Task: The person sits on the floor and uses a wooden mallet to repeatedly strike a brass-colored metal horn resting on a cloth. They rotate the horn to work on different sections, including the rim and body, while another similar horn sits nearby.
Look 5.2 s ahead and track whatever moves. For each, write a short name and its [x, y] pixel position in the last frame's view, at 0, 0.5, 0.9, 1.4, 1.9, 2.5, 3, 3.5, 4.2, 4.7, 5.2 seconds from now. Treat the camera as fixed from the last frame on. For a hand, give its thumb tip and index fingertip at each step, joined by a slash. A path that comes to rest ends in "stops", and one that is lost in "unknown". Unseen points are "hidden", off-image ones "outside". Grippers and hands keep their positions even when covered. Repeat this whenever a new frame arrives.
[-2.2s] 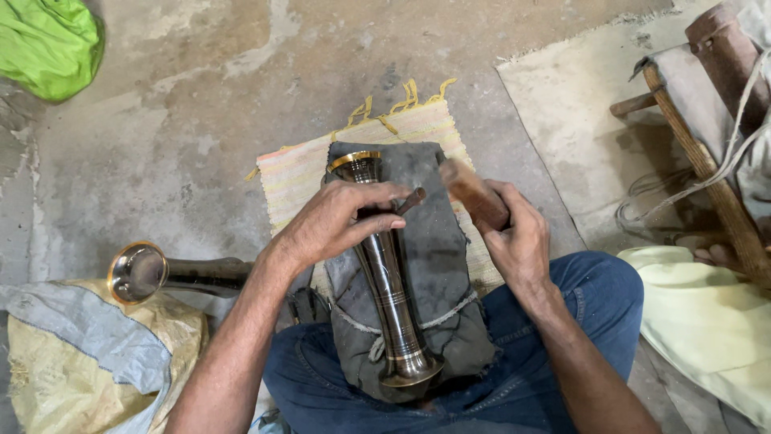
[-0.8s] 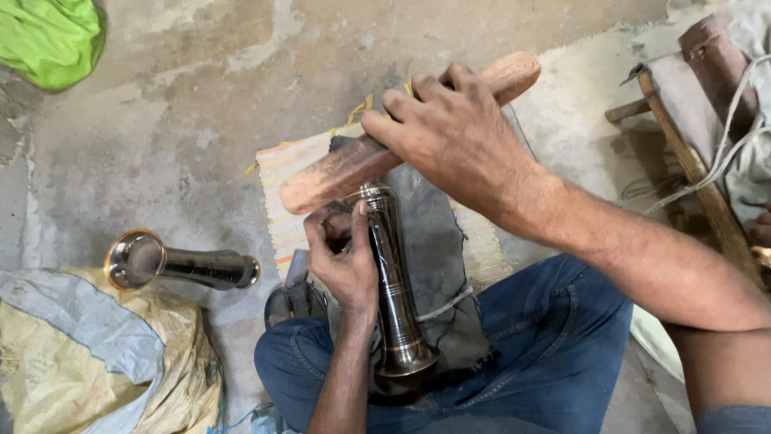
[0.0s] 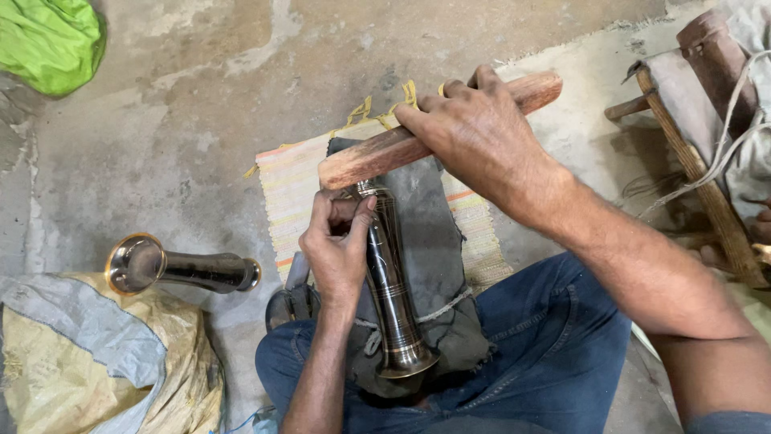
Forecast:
wooden mallet stick: [441, 130] [460, 131] [491, 175] [470, 198] [483, 187] [500, 193] [461, 168] [409, 124] [412, 121] [421, 128] [430, 130]
small metal chisel: [352, 199] [390, 173] [410, 189] [414, 196] [402, 186] [413, 202] [379, 186] [349, 191] [342, 199] [347, 203] [360, 199]
left hand: [369, 202]/[348, 198] [395, 195]/[384, 161] [408, 209]/[414, 176] [408, 211]/[413, 185] [400, 204]/[402, 170] [406, 218]/[416, 189] [383, 201]/[372, 168] [365, 202]/[344, 181] [365, 205]/[340, 189] [369, 206]/[346, 194] [379, 208]/[358, 185]
right hand: [427, 132]/[413, 113] [461, 157]/[468, 131] [469, 201]/[480, 184] [473, 211]/[484, 196] [472, 198]/[486, 175] [481, 197]/[494, 186] [466, 178]/[470, 153] [415, 134]/[409, 111] [415, 126]/[393, 106] [414, 135]/[406, 117] [443, 154]/[446, 128]

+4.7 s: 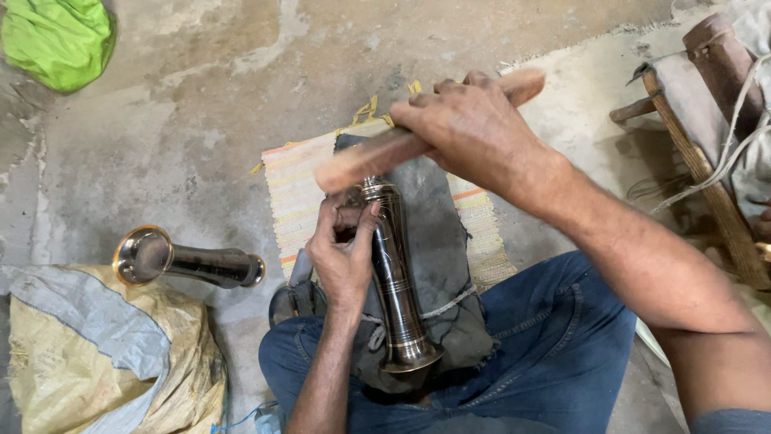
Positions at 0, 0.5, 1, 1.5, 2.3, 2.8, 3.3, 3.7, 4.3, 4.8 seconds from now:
wooden mallet stick: [428, 130] [436, 132] [460, 174] [506, 214] [483, 192] [474, 208] [438, 145] [395, 131] [392, 144] [442, 134]
small metal chisel: [353, 204] [365, 200] [385, 202] [423, 219] [406, 195] [410, 207] [368, 195] [339, 223] [350, 210] [361, 214]
left hand: [375, 208]/[352, 195] [384, 210]/[364, 186] [401, 212]/[392, 179] [419, 235]/[431, 209] [404, 217]/[407, 184] [405, 223]/[414, 193] [378, 208]/[361, 180] [358, 219]/[342, 212] [375, 212]/[354, 200] [381, 210]/[362, 200]
right hand: [420, 137]/[413, 119] [448, 156]/[452, 131] [471, 183]/[474, 160] [477, 220]/[490, 213] [467, 203]/[484, 197] [477, 205]/[492, 195] [445, 157]/[445, 135] [388, 139]/[370, 123] [392, 143]/[369, 121] [432, 135]/[421, 115]

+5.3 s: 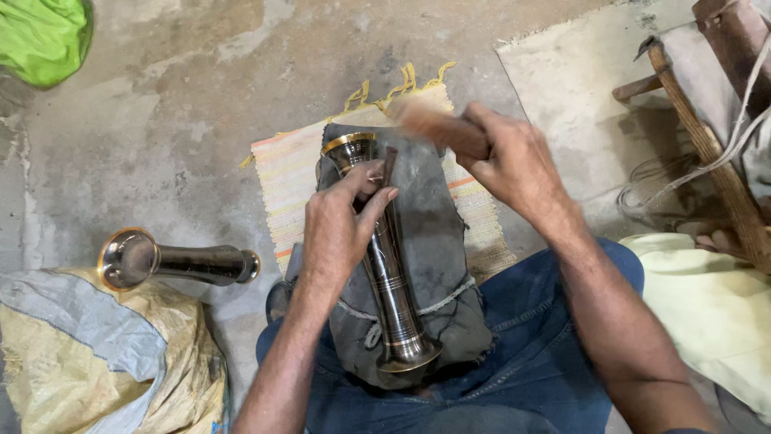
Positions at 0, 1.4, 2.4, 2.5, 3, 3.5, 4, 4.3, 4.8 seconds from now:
wooden mallet stick: [455, 134] [497, 209] [490, 199] [472, 203] [462, 197] [490, 194] [454, 170] [429, 135] [361, 113]
small metal chisel: [387, 175] [413, 188] [417, 197] [413, 189] [388, 181] [404, 205] [385, 187] [357, 182] [324, 194]
left hand: [393, 193]/[380, 163] [408, 216]/[418, 188] [408, 214]/[419, 184] [405, 206]/[410, 173] [385, 205]/[385, 175] [394, 220]/[402, 195] [384, 204]/[382, 175] [368, 197]/[355, 172] [343, 201]/[329, 191]
right hand: [460, 158]/[470, 135] [474, 213]/[489, 205] [469, 217]/[483, 209] [471, 214]/[484, 204] [467, 213]/[470, 188] [476, 186]/[488, 189] [465, 174]/[475, 158] [440, 149]/[441, 121] [361, 119]/[353, 108]

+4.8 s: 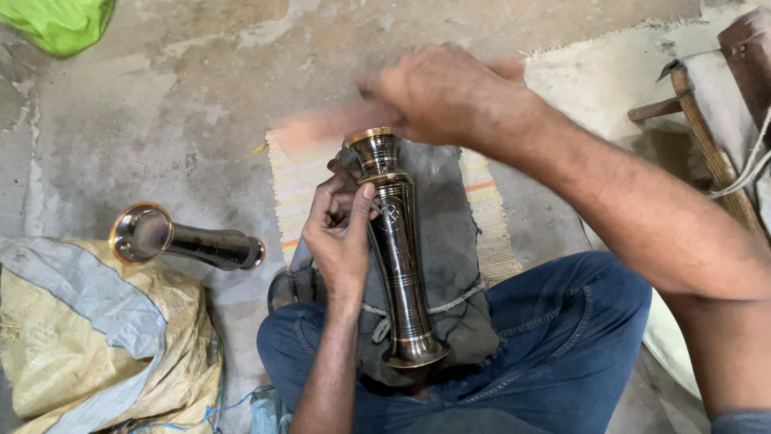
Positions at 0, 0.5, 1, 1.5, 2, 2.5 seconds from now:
wooden mallet stick: [395, 106] [390, 117] [380, 156] [417, 151] [383, 170] [399, 160]
small metal chisel: [349, 183] [349, 206] [320, 218] [368, 238] [352, 240] [357, 243]
left hand: [369, 193]/[353, 181] [362, 201]/[347, 207] [331, 216]/[323, 216] [387, 240]/[372, 239] [369, 239]/[353, 229] [375, 242]/[356, 242]
right hand: [394, 113]/[388, 101] [374, 130]/[355, 118] [377, 210]/[386, 127] [407, 195]/[424, 135] [369, 211]/[394, 127] [399, 177]/[372, 143]

